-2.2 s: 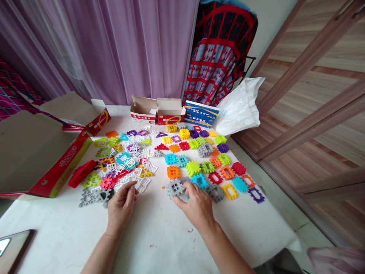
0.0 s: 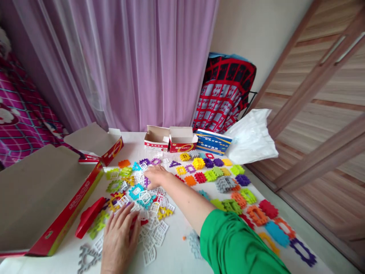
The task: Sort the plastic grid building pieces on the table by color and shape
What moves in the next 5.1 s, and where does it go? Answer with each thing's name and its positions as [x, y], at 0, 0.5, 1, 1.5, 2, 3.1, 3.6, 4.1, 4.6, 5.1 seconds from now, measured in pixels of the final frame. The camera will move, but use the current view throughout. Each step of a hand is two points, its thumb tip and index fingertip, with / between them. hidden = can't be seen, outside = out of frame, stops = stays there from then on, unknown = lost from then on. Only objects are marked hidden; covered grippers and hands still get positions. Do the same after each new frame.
purple square window piece: [148, 182] [158, 197] [197, 236] [203, 250] [199, 243] [213, 186] [209, 187] [209, 191] stops
purple square frame piece: [156, 161] [156, 161] [156, 161] [156, 161] [156, 161] [156, 161] [156, 161] [156, 161] [156, 162] [169, 160]
left hand: [139, 221]/[139, 214] [159, 218]/[152, 208] [197, 250]/[187, 248] [203, 268]/[191, 268] [196, 252]/[189, 262] [170, 234]/[172, 232] [171, 234]/[172, 234] [170, 233]/[170, 235] [155, 223]/[160, 228] [153, 220]/[157, 223]
right hand: [149, 188]/[148, 179] [148, 203]/[149, 189] [206, 240]/[193, 215] [207, 264]/[202, 232] [207, 261]/[203, 232] [212, 191]/[218, 190] [207, 191]/[214, 190] [212, 183]/[210, 185] [159, 165]/[158, 160] [168, 163]/[173, 158]

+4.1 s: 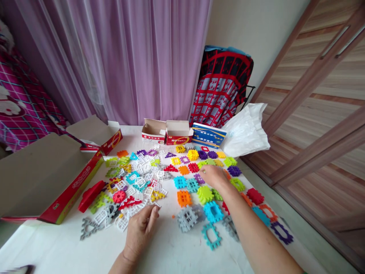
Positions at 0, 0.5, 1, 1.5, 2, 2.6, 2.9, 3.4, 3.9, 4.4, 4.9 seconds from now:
purple square frame piece: [153, 152] [151, 152] [163, 151] [183, 157] stops
turquoise square frame piece: [133, 178] [133, 178] [133, 178] [133, 178] [133, 178] [133, 178] [133, 178] [138, 178] [139, 170] [147, 192] [172, 203]
left hand: [159, 210]/[159, 213] [146, 202]/[151, 207] [144, 200]/[149, 204] [145, 201]/[149, 204] [145, 201]/[149, 205] [131, 198]/[138, 200] [101, 195]/[99, 188] [105, 198]/[106, 189] [122, 193]/[125, 186] [144, 198]/[145, 201] [173, 207]/[163, 199]
right hand: [201, 171]/[200, 173] [154, 155]/[154, 151] [163, 153]/[168, 150] [181, 160]/[186, 156] [183, 160]/[186, 160] [172, 160]/[172, 160] [135, 182]/[129, 177] [137, 183]/[139, 178] [143, 168]/[138, 173] [153, 194]/[151, 186] [180, 213]/[173, 190]

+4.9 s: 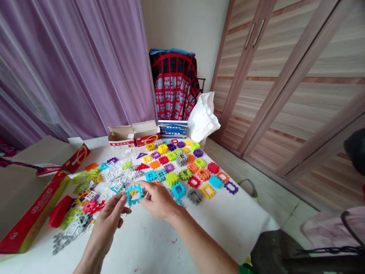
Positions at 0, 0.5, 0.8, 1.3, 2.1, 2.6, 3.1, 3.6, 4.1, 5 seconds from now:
turquoise square frame piece: [134, 195] [163, 189] [172, 191] [188, 186] [181, 190] [179, 190] hidden hidden hidden hidden
bright blue triangle piece: [104, 167] [104, 167] [104, 167] [104, 167] [104, 167] [104, 167] [104, 167] [104, 170] [120, 166] [141, 190]
left hand: [129, 197]/[128, 195] [162, 195]/[158, 199] [170, 195]/[166, 199] [172, 211]/[172, 211] [116, 212]/[115, 211] [105, 204]/[106, 204] [92, 206]/[95, 205] [93, 207]/[96, 205] [89, 208]/[95, 206] [86, 210]/[92, 207]
right hand: [142, 200]/[134, 184] [167, 190]/[166, 181] [174, 199]/[174, 185] [189, 192]/[193, 183] [182, 196]/[185, 186] [181, 188]/[183, 180] [123, 174]/[122, 173] [104, 172]/[106, 171] [122, 162]/[122, 165] [132, 184]/[131, 177]

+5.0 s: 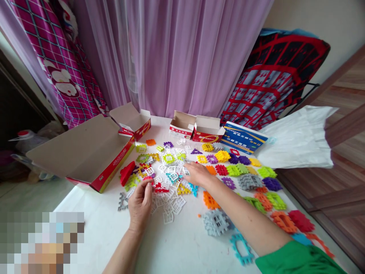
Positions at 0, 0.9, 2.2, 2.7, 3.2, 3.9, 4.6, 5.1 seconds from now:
teal triangle piece: [173, 179] [162, 172] [162, 185] [166, 195] stops
left hand: [150, 184]/[151, 182] [139, 182]/[141, 175] [157, 186]/[156, 178] [161, 187]/[159, 182] [156, 187]/[159, 183] stops
right hand: [185, 177]/[184, 168] [164, 178]/[160, 166] [169, 193]/[162, 185] [166, 210]/[164, 181] [187, 163]/[184, 157] [190, 175]/[191, 173] [191, 157]/[194, 153] [188, 155]/[189, 151]

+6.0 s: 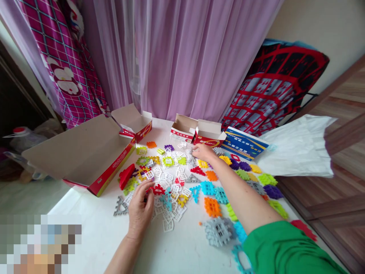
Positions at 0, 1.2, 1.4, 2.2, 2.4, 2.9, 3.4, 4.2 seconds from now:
right hand: [193, 155]/[191, 152] [191, 162]/[194, 160] [190, 161]/[193, 163] [197, 160]/[194, 159] [198, 162]/[190, 157] [195, 165]/[194, 161] [194, 170]/[193, 167] [202, 173]/[202, 172]

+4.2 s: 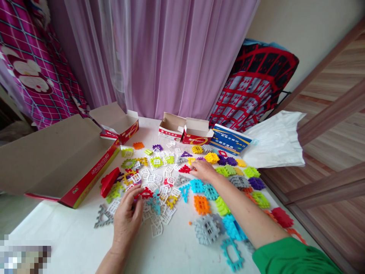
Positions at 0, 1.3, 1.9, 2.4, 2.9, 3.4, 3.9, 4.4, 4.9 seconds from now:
lime green solid square piece: [171, 160] [171, 160] [171, 160] [171, 160] [170, 159] [170, 169] [196, 202] [240, 223] [265, 209]
left hand: [141, 197]/[144, 191] [141, 197]/[144, 191] [140, 197]/[144, 191] [140, 197]/[145, 191] [139, 197]/[143, 191] [149, 197]/[148, 189] [196, 207]/[184, 210] [247, 233]/[225, 232] [181, 226]/[182, 213]
right hand: [192, 171]/[191, 171] [182, 162]/[181, 161] [183, 162]/[182, 161] [178, 162]/[177, 158] [171, 164]/[170, 155] [174, 175]/[174, 162] [195, 213]/[194, 189] [236, 233]/[235, 206] [264, 214]/[270, 206]

